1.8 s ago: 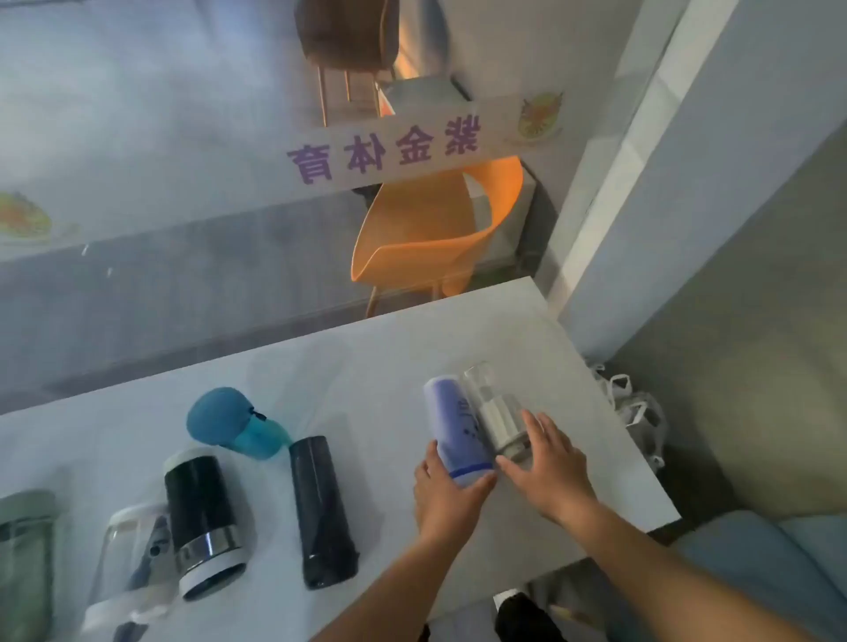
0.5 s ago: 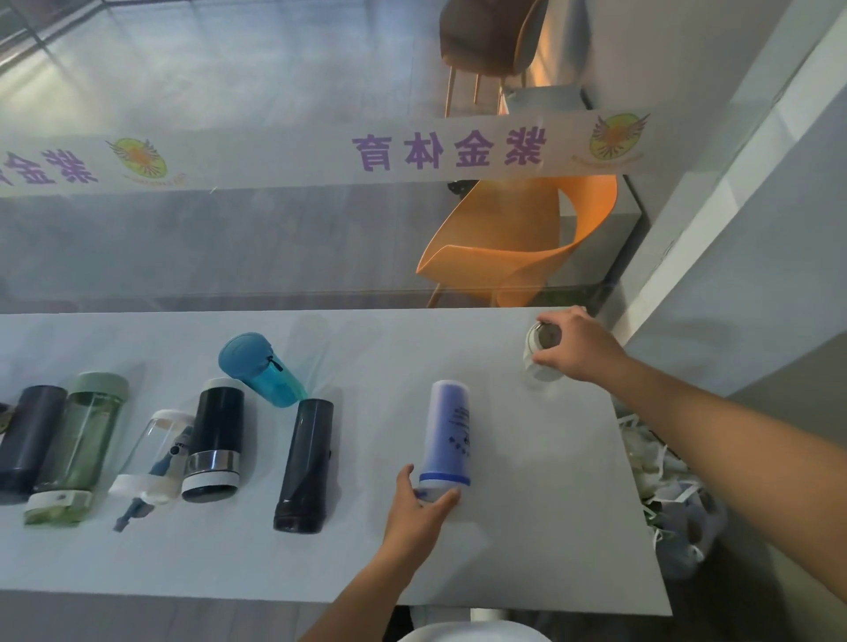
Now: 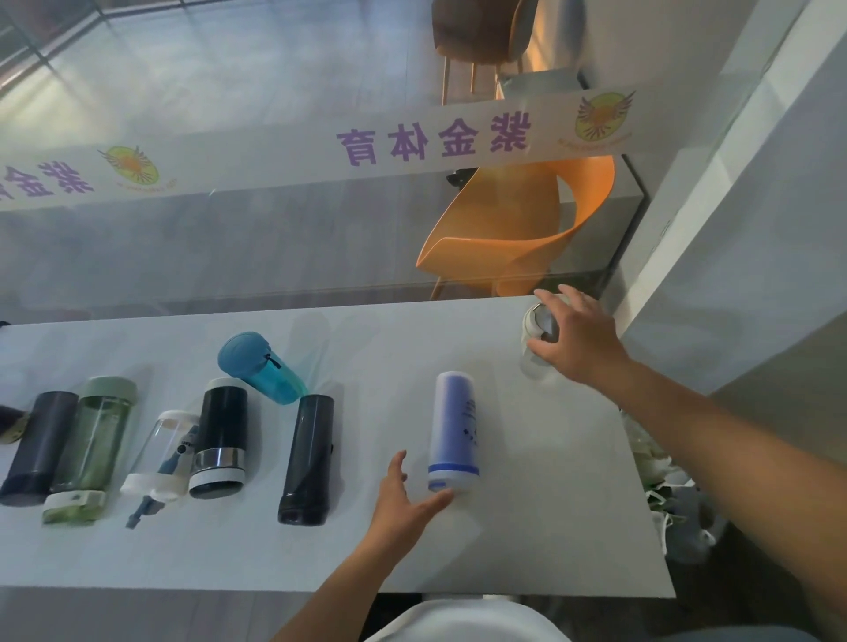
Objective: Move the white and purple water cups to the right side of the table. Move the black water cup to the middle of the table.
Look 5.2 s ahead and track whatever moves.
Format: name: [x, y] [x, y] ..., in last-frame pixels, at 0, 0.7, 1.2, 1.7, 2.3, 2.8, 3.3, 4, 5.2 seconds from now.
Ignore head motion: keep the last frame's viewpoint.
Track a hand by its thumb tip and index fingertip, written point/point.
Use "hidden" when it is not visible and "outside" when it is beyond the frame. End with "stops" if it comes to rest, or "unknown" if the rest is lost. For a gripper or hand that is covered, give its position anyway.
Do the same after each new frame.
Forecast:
lavender bottle with blue-rimmed white lid: [454, 432] [447, 430] [449, 415] [470, 415] [479, 415] stops
black bottle with wrist strap: [307, 459] [307, 459] [307, 459] [307, 459] [307, 459] [308, 456] [305, 452] [328, 452] [322, 460]
left hand: [455, 489]/[405, 448] [405, 506]/[397, 451] [393, 501]/[396, 442] [391, 507]/[398, 447] [337, 474]/[315, 429] [325, 506]/[281, 496] [320, 498]/[272, 475] [341, 457]/[312, 409] outside/[81, 602]
right hand: [528, 340]/[539, 296] [420, 479]/[482, 445] [424, 462]/[471, 425] [451, 423]/[475, 375] [359, 486]/[366, 438] [392, 544]/[388, 485] [416, 560]/[401, 500] [428, 573]/[417, 518] [191, 621]/[231, 556]

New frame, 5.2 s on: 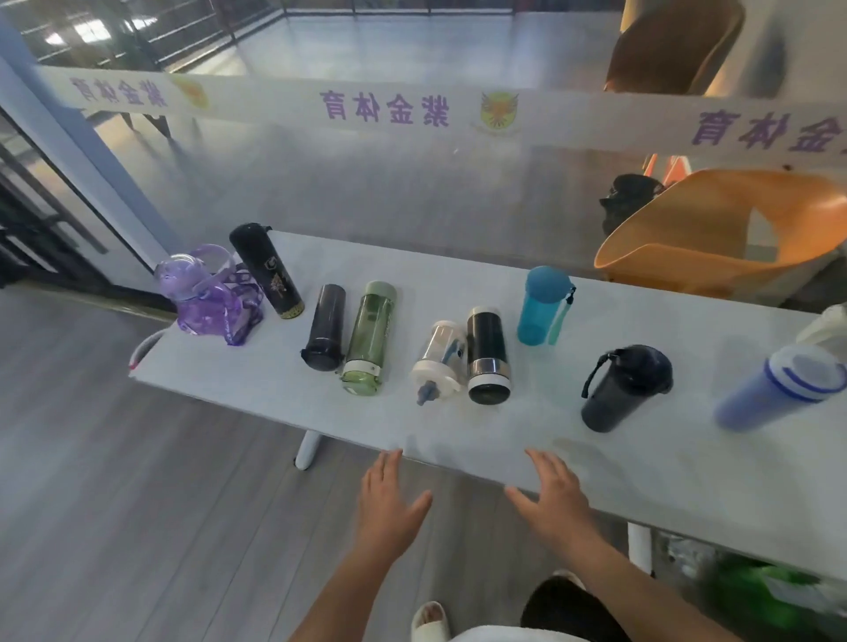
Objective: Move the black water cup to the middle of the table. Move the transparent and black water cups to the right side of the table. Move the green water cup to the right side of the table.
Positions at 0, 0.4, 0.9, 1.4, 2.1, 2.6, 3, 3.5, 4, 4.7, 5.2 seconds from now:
black thermos with silver and white bands: [487, 356] [487, 356] [489, 352] [510, 361] [516, 370] stops
transparent straw cup with white lid: [439, 359] [439, 359] [442, 352] [448, 353] [460, 373] [455, 362] [445, 325] [450, 312] stops
left hand: [428, 488]/[394, 447] [426, 403]/[402, 367] [449, 369]/[426, 337] [443, 368]/[436, 333] [418, 363]/[431, 342] [405, 361]/[428, 350] [415, 290]/[433, 288] [423, 277]/[446, 271] [331, 312]/[327, 292] [302, 373]/[300, 337] [291, 374]/[302, 339]
right hand: [507, 485]/[527, 446] [469, 400]/[505, 369] [473, 381]/[507, 357] [490, 346]/[518, 321] [430, 384]/[455, 367] [445, 386]/[455, 378] [451, 331]/[456, 328] [449, 310]/[468, 309] [357, 344]/[392, 320] [338, 363]/[374, 355] [333, 366]/[367, 358]

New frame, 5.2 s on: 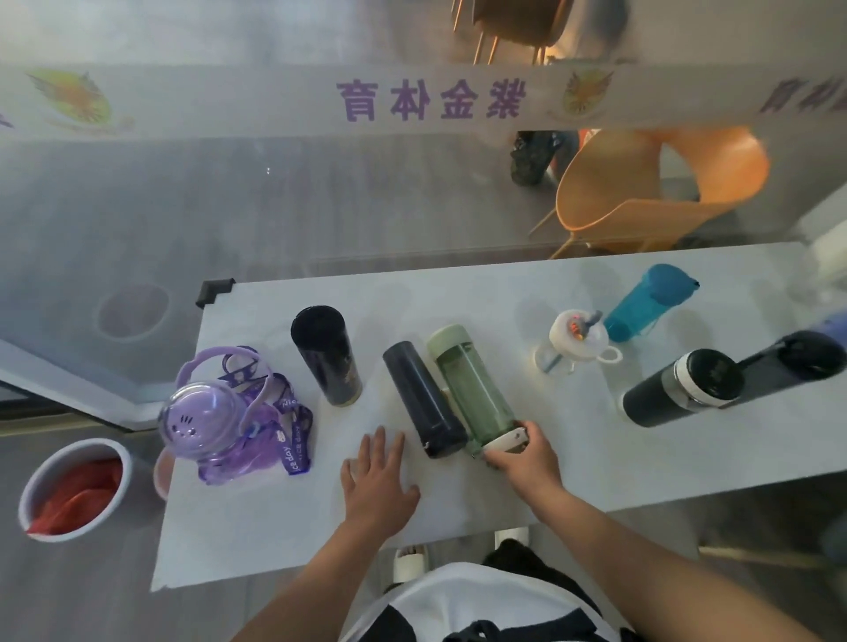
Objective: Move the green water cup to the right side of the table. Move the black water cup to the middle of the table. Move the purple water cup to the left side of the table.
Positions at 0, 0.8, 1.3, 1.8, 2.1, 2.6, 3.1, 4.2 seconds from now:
green translucent bottle: [475, 392] [554, 400] [557, 414] [555, 422] stops
dark grey tumbler with black lid: [425, 400] [425, 400] [425, 400] [423, 397] [419, 397] [406, 388] [402, 420] [404, 428]
left hand: [413, 481]/[397, 429] [417, 481]/[397, 430] [419, 479]/[399, 430] [396, 489]/[385, 438] [375, 522]/[361, 463] [360, 538]/[351, 478] [322, 547]/[336, 489] [159, 427]/[173, 411]
right hand: [482, 456]/[508, 428] [554, 396]/[564, 334] [569, 427]/[568, 354] [428, 450]/[440, 391] [410, 451]/[447, 405] [411, 416]/[430, 365] [379, 432]/[389, 376] [175, 432]/[232, 403]

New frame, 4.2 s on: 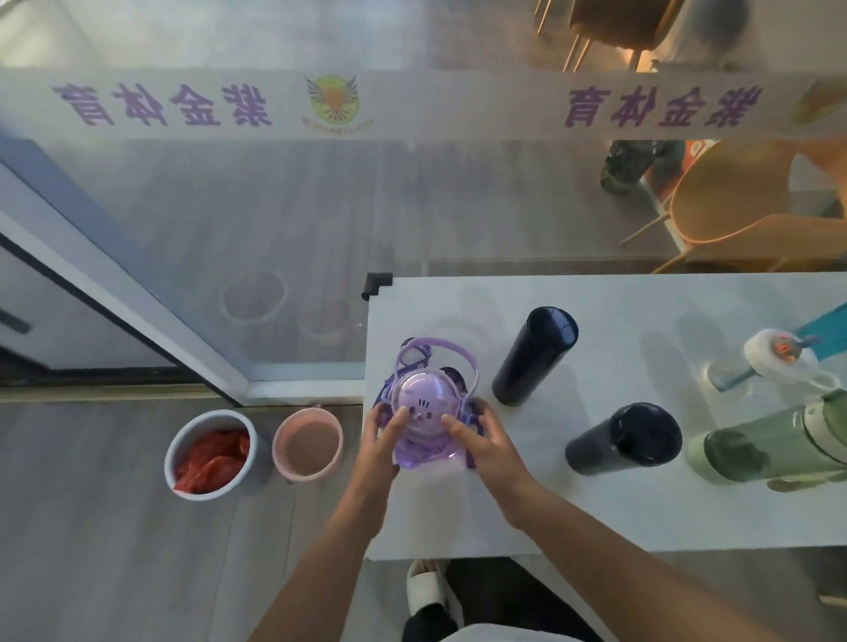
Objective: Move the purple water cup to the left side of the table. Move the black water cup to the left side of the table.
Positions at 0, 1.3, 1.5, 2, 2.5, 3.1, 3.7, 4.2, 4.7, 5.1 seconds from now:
purple jug with handle and strap: [427, 409] [404, 300] stops
tall black thermos with gold print: [535, 355] [535, 355] [535, 355] [535, 355] [535, 355] [517, 316] [481, 285] stops
left hand: [416, 411]/[405, 396] [398, 280]/[398, 282] [396, 281]/[398, 282] [393, 376]/[387, 363] [495, 441]/[471, 398] [474, 477]/[444, 420] [463, 481]/[446, 422] [461, 481]/[448, 423] [479, 455]/[464, 411] [504, 457]/[488, 405]
right hand: [439, 417]/[454, 394] [415, 283]/[419, 283] [415, 282]/[419, 283] [430, 372]/[433, 355] [547, 360]/[571, 295] [525, 312]/[513, 267] [484, 277]/[472, 241] [491, 282]/[474, 235] [574, 281]/[589, 229] [622, 459]/[663, 384]

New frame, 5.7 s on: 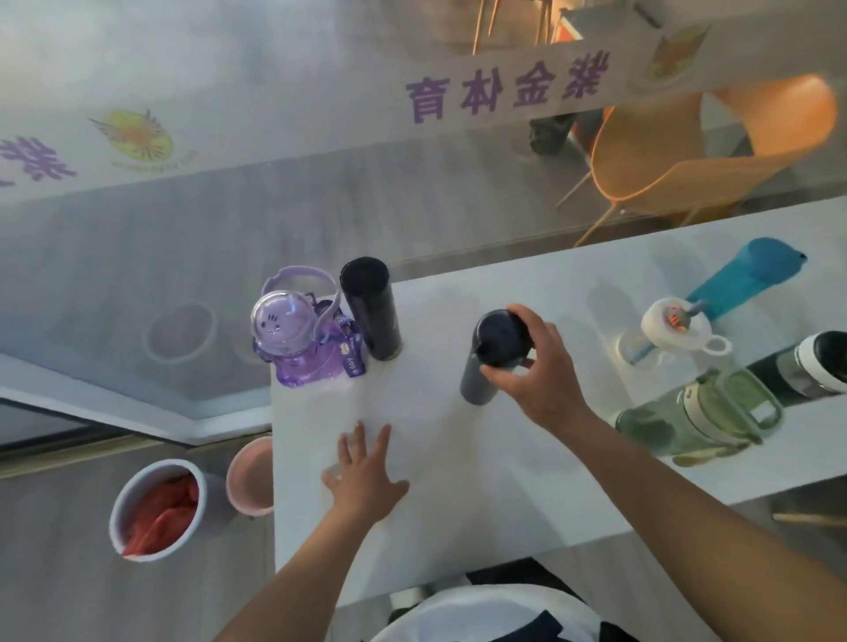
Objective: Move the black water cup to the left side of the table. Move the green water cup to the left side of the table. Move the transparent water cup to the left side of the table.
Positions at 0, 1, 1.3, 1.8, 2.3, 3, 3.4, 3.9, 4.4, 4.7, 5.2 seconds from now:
green translucent bottle: [699, 416] [699, 416] [699, 416] [699, 416] [699, 416] [584, 307] [522, 271] [518, 271] [513, 275] stops
dark grey tumbler with black lid: [494, 355] [438, 300] stops
left hand: [407, 479]/[385, 421] [397, 479]/[384, 423] [396, 479]/[383, 423] [460, 479]/[442, 423] [557, 497]/[537, 436] [510, 471]/[468, 420] [506, 472]/[467, 420] [505, 472]/[467, 419] [513, 449]/[474, 405] [533, 437]/[498, 387] [523, 439]/[491, 392]
right hand: [482, 370]/[506, 311] [427, 307]/[438, 255] [432, 317]/[450, 247] [541, 429]/[556, 381] [687, 461]/[757, 406] [572, 327]/[582, 288] [510, 288]/[521, 248] [507, 286]/[524, 252] [596, 307]/[615, 258] [662, 341]/[720, 282] [649, 332]/[682, 299]

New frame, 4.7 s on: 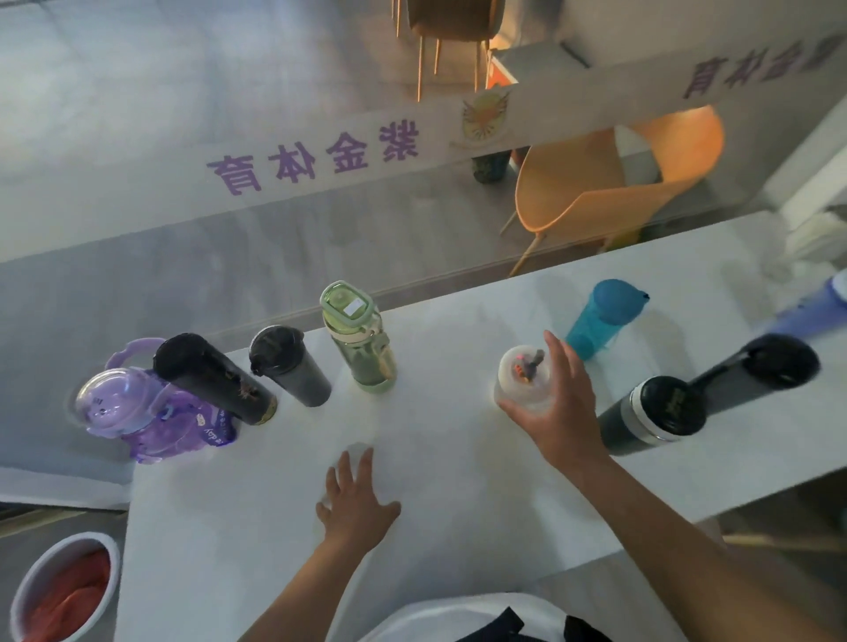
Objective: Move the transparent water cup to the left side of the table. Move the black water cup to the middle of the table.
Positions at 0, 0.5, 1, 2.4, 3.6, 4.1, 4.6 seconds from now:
black thermos with silver and white bands: [651, 416] [651, 416] [651, 416] [651, 416] [642, 412] stops
transparent straw cup with white lid: [523, 377] [517, 370] [446, 331] [436, 325] stops
teal bottle with strap: [605, 318] [605, 318] [605, 318] [605, 318] [534, 310] [500, 316] [500, 313]
left hand: [397, 500]/[365, 447] [387, 503]/[359, 453] [380, 517]/[361, 456] [477, 484]/[467, 430] [578, 307]/[562, 263] [537, 316]/[525, 276] [534, 310]/[523, 270]
right hand: [496, 398]/[545, 335] [497, 384]/[534, 347] [432, 344]/[458, 310] [581, 451]/[609, 418] [654, 437]/[635, 377] [640, 427]/[627, 369] [646, 432]/[639, 366]

